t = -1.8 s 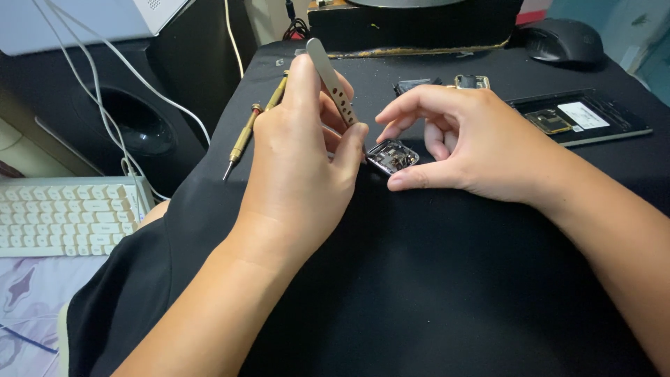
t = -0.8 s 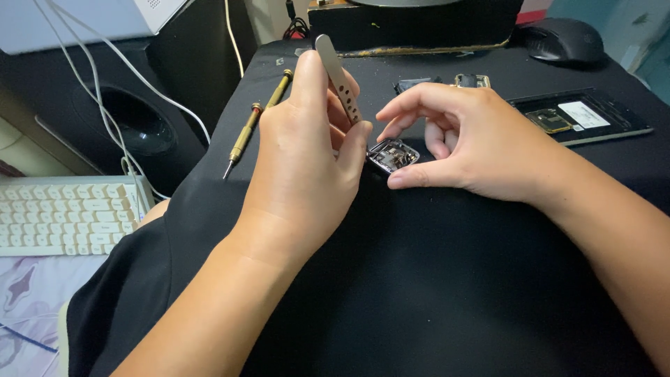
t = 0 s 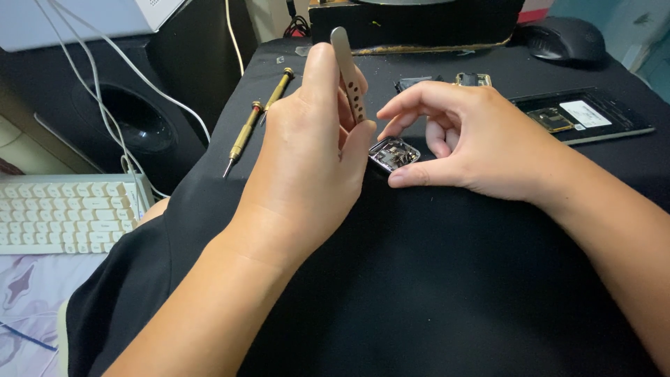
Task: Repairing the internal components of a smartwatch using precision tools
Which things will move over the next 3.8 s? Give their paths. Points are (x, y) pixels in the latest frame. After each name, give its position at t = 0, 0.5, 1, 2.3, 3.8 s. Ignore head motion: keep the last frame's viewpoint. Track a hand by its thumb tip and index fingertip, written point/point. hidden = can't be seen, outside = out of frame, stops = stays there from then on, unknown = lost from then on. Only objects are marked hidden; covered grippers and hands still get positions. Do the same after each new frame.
perforated steel tweezers: (351, 83) (345, 83) (349, 84) (332, 88) (297, 84)
left hand: (363, 129)/(351, 98) (363, 129)/(353, 94) (365, 126)/(354, 95) (360, 122)/(339, 93) (323, 103)/(299, 80)

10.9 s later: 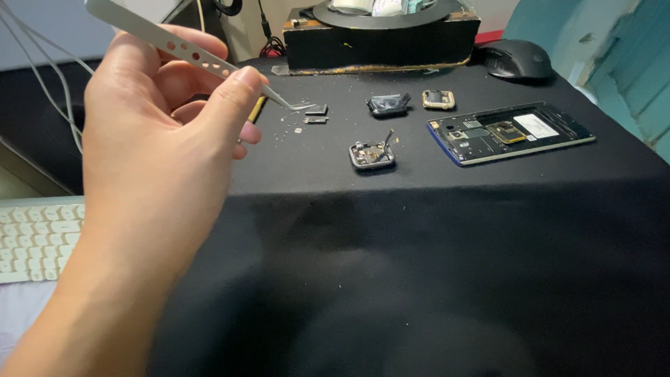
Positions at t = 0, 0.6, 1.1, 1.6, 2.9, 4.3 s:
perforated steel tweezers: (197, 57) (210, 60) (204, 60) (195, 74) (240, 66) (303, 106)
left hand: (249, 77)/(219, 57) (261, 78)/(231, 59) (257, 92)/(226, 65) (241, 100)/(219, 77) (272, 78)/(255, 62) (326, 118)/(317, 102)

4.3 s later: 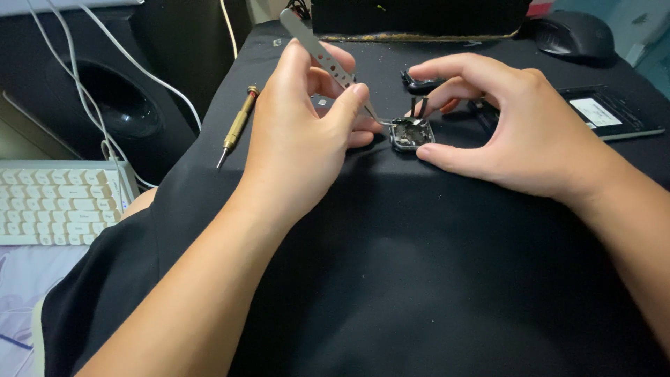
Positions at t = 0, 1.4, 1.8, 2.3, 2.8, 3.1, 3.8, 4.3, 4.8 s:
perforated steel tweezers: (335, 70) (354, 70) (343, 74) (346, 84) (349, 98) (350, 99) (349, 93) (348, 101) (351, 99)
open smartwatch body: (411, 134) (420, 144) (419, 144) (427, 131) (426, 131) (422, 133) stops
left hand: (360, 87)/(351, 67) (380, 99)/(374, 75) (374, 104)/(363, 78) (379, 98)/(359, 84) (388, 96)/(352, 100) (392, 99)/(347, 103) (397, 97)/(348, 105) stops
right hand: (425, 155)/(414, 76) (416, 178)/(409, 128) (419, 170)/(406, 118) (420, 165)/(424, 90) (422, 164)/(428, 89) (422, 165)/(424, 97) stops

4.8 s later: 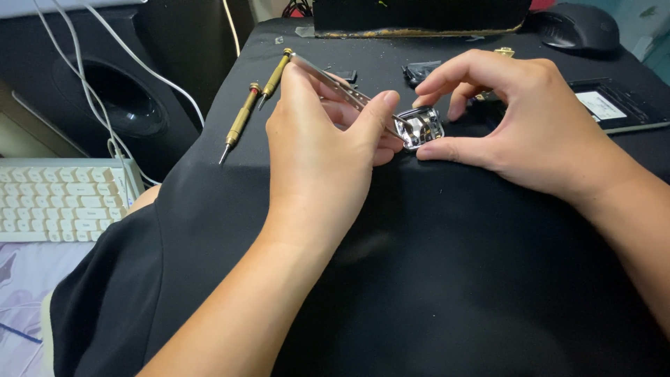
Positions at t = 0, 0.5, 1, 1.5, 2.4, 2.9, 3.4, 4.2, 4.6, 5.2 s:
perforated steel tweezers: (350, 93) (351, 94) (350, 94) (351, 90) (254, 18) (338, 92) (349, 96) (350, 93) (291, 84) (245, 76)
open smartwatch body: (419, 128) (419, 127) (419, 130) (418, 132) (422, 141) (423, 143) (425, 143) (424, 141) (422, 140) (415, 144)
left hand: (393, 93)/(346, 104) (395, 94)/(349, 101) (397, 98)/(348, 101) (398, 96)/(347, 105) (284, 30)/(291, 60) (360, 94)/(333, 86) (371, 99)/(344, 91) (357, 93)/(335, 90) (248, 63)/(228, 96) (253, 105)/(241, 114)
right hand: (421, 157)/(425, 94) (422, 155)/(424, 96) (421, 157)/(417, 110) (417, 157)/(417, 132) (419, 173)/(408, 114) (417, 172)/(411, 129) (418, 170)/(411, 130) (416, 159)/(418, 132) (421, 158)/(409, 130) (414, 172)/(418, 134)

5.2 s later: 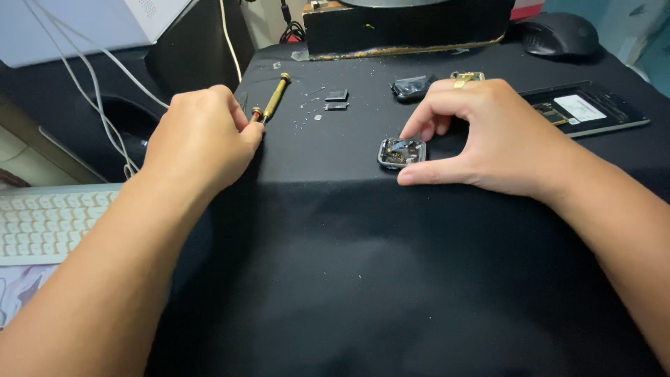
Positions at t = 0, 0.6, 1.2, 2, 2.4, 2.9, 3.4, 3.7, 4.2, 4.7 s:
brass screwdriver with copper cap: (254, 121) (254, 121) (242, 122) (352, 122) (347, 127) (347, 128) (350, 130) (350, 128) (355, 122) (364, 122)
left hand: (253, 126)/(243, 135) (249, 113)/(238, 138) (246, 128)/(232, 155) (378, 125)/(373, 117) (376, 129)/(368, 118) (376, 129)/(366, 119) (375, 135)/(368, 123) (376, 135)/(369, 122) (380, 136)/(375, 123) (384, 138)/(385, 78)
right hand: (403, 179)/(405, 144) (405, 172)/(402, 144) (407, 169)/(415, 153) (403, 162)/(417, 151) (402, 159)/(418, 152) (404, 157)/(416, 153) (403, 156)/(417, 154) (404, 156)/(416, 155) (407, 151)/(420, 156) (406, 150)/(425, 154)

